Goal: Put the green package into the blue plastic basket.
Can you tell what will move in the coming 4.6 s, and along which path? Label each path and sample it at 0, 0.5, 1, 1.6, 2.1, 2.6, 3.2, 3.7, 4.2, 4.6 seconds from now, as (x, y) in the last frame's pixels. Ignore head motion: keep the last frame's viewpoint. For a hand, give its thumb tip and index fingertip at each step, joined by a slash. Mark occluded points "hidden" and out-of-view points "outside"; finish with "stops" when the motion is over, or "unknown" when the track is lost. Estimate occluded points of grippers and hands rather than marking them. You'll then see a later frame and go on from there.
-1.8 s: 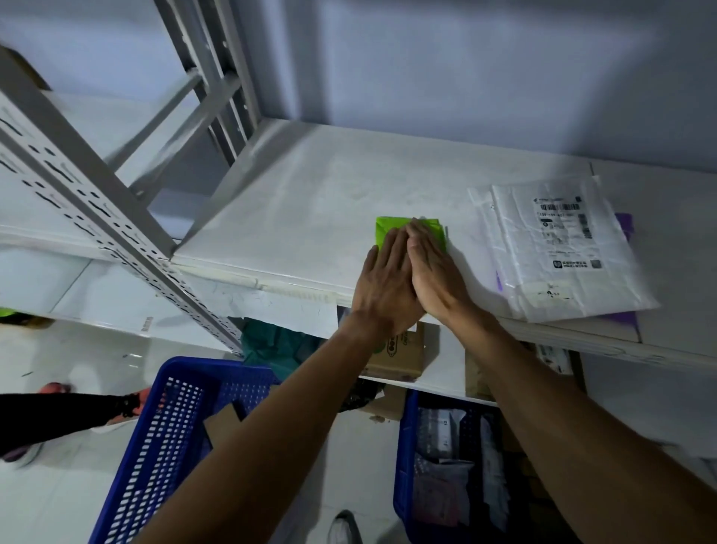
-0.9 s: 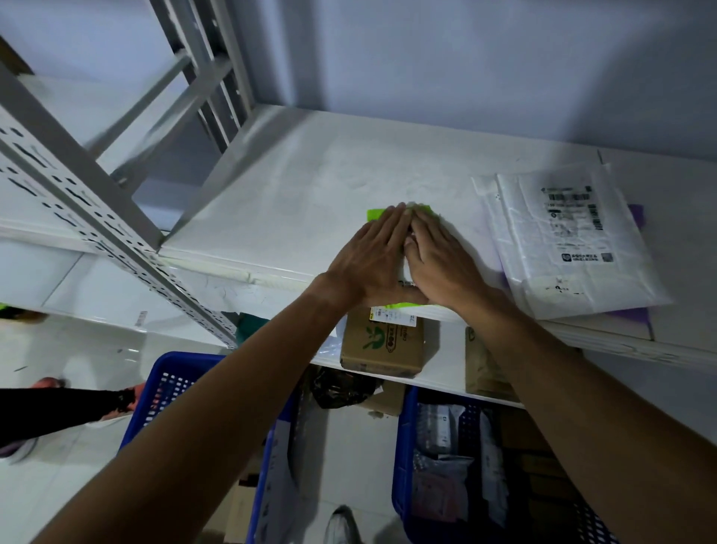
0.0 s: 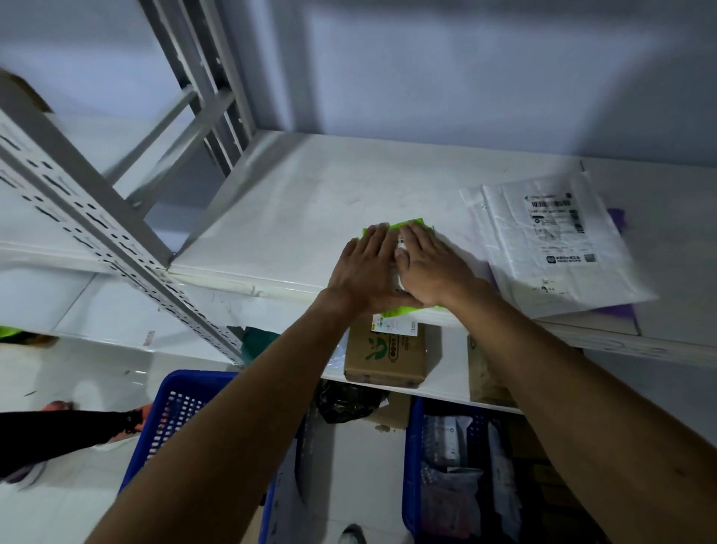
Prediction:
green package with white label: (401, 267) (410, 295) (436, 345) (505, 439) (541, 540) (509, 535) (455, 510) (447, 507) (443, 506) (449, 505)
left hand: (427, 297)/(392, 225) (382, 296)/(383, 327) (418, 347)/(420, 336) (486, 442)/(487, 430) outside (484, 524)/(486, 517) (445, 517)/(435, 514) (440, 526)/(435, 500) (438, 531)/(436, 508) (443, 511)/(434, 512)
right hand: (400, 248)/(405, 224) (405, 271)/(412, 244) (465, 340)/(477, 300) (541, 453)/(532, 452) (571, 543)/outside (519, 512)/(512, 509) (482, 515)/(477, 515) (462, 509)/(456, 506) (440, 517)/(446, 513) (454, 505)/(452, 513)

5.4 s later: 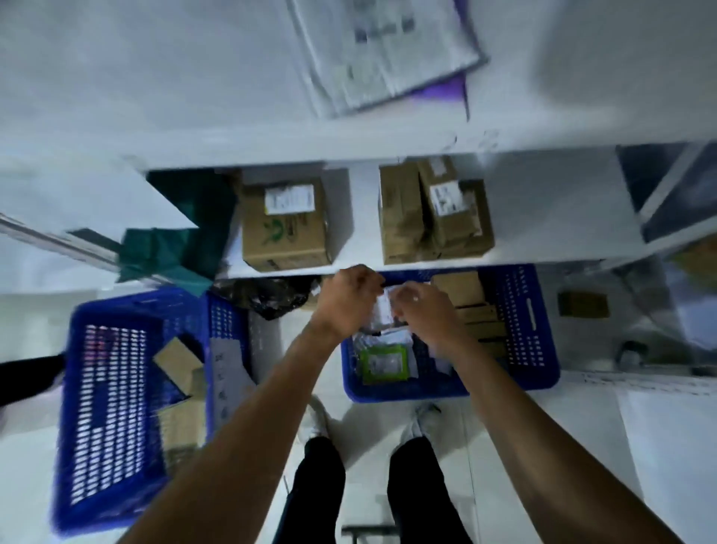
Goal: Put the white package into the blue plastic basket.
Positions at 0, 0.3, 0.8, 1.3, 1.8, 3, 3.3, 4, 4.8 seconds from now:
white padded mailer: (383, 34) (383, 34) (383, 34) (363, 30) (270, 68) (226, 122) (222, 117) (216, 144) (313, 214)
left hand: (375, 282)/(387, 291) (355, 191)/(367, 202) (309, 84)/(287, 70) (317, 75)/(307, 90) (223, 61)/(172, 45) (185, 89)/(159, 51) (186, 86)/(156, 55) (138, 135)/(123, 151) (264, 250)/(264, 259)
right hand: (400, 296)/(391, 306) (416, 239)/(400, 254) (448, 78)/(467, 60) (445, 34)/(446, 59) (308, 83)/(308, 63) (224, 77)/(240, 37) (224, 111)/(236, 67) (266, 141)/(246, 98) (373, 226)/(365, 220)

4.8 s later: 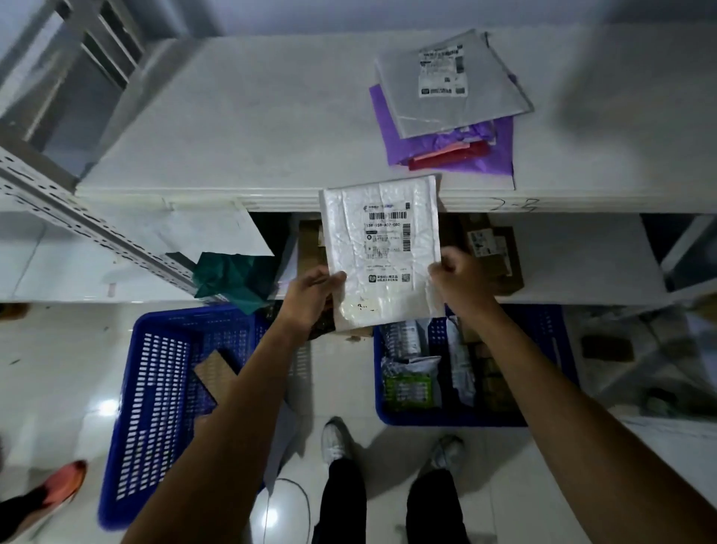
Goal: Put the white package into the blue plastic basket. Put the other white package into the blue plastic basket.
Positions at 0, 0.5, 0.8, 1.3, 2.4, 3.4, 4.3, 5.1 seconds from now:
white padded mailer: (382, 251) (441, 347) (442, 361) (427, 378) (413, 387) (413, 379) stops
left hand: (344, 278)/(343, 285) (398, 325)/(397, 323) (405, 350)/(410, 352) (394, 372)/(395, 371) (400, 393)/(395, 380) (401, 337)/(403, 344) (395, 247)/(404, 245) (401, 126)/(398, 123)
right hand: (434, 264)/(426, 259) (469, 325)/(459, 325) (468, 341)/(474, 334) (455, 382)/(455, 386) (423, 393)/(424, 395) (432, 353)/(428, 355) (479, 289)/(469, 288) (515, 89)/(506, 100)

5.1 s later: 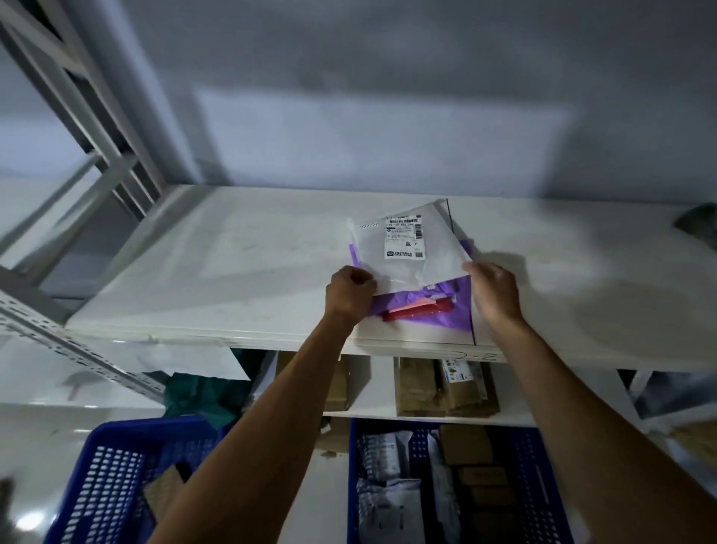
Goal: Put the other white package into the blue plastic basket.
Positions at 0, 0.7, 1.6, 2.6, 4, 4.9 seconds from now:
white bubble mailer with green dots: (408, 249) (301, 307) (305, 318) (306, 324) (341, 442) (423, 522)
left hand: (374, 285)/(371, 281) (273, 320)/(254, 300) (295, 321)/(294, 305) (297, 328)/(287, 299) (290, 467)/(288, 477) (376, 525)/(379, 534)
right hand: (467, 266)/(461, 270) (365, 341)/(360, 349) (297, 290)/(312, 262) (333, 337)/(344, 302) (401, 450)/(396, 448) (468, 541)/(464, 542)

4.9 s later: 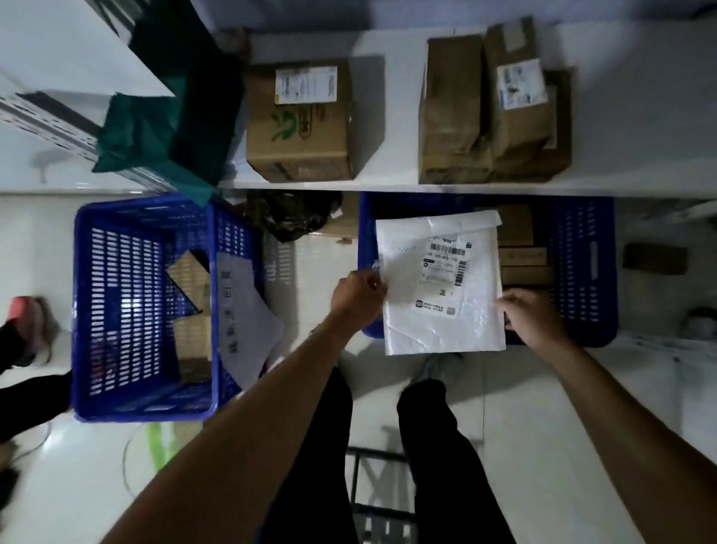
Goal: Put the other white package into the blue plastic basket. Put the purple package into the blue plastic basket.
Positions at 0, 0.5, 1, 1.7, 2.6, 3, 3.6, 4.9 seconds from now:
white bubble mailer with green dots: (440, 283) (471, 287) (428, 286) (410, 288) stops
left hand: (380, 285)/(384, 293) (427, 309)/(431, 305) (408, 305)/(403, 312) (391, 298)/(394, 281) (392, 248)/(389, 253) (367, 177)/(368, 194) outside outside
right hand: (496, 302)/(490, 303) (521, 301)/(518, 298) (460, 283)/(461, 282) (421, 293)/(423, 291) (442, 264)/(440, 275) (446, 210)/(438, 224) outside outside

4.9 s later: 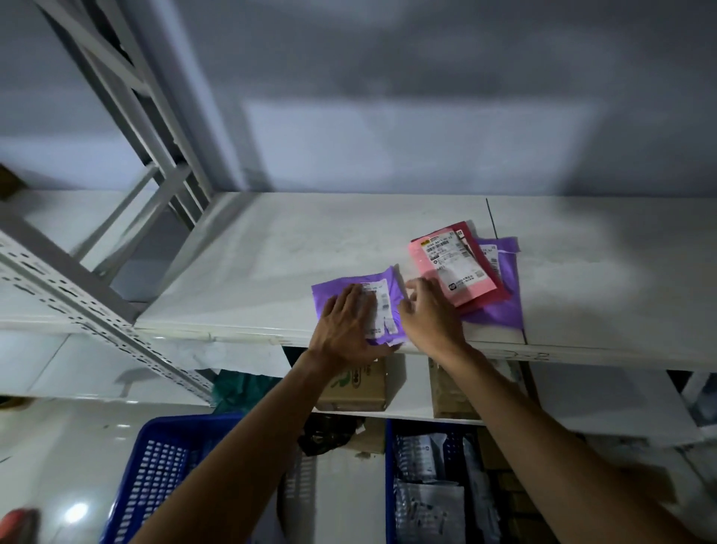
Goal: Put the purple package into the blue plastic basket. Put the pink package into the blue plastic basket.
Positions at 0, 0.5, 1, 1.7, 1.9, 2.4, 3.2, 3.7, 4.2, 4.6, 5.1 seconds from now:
purple package with white label: (361, 311) (361, 317) (362, 318) (376, 334) (382, 344) (451, 441) (496, 534) (439, 512) (425, 521) (427, 514) (434, 513)
left hand: (396, 345)/(370, 295) (389, 358)/(363, 289) (360, 314)/(339, 285) (373, 337)/(353, 304) (371, 346)/(359, 314) (428, 454)/(427, 455) outside/(475, 539) (430, 515)/(420, 513) (416, 526)/(395, 520) (420, 543)/(421, 527) (419, 528)/(416, 529)
right hand: (401, 299)/(406, 290) (363, 306)/(364, 285) (378, 314)/(387, 286) (396, 350)/(389, 349) (397, 366)/(390, 359) (478, 471)/(468, 460) outside (463, 534)/(459, 533) (446, 538)/outside outside/(441, 534) outside

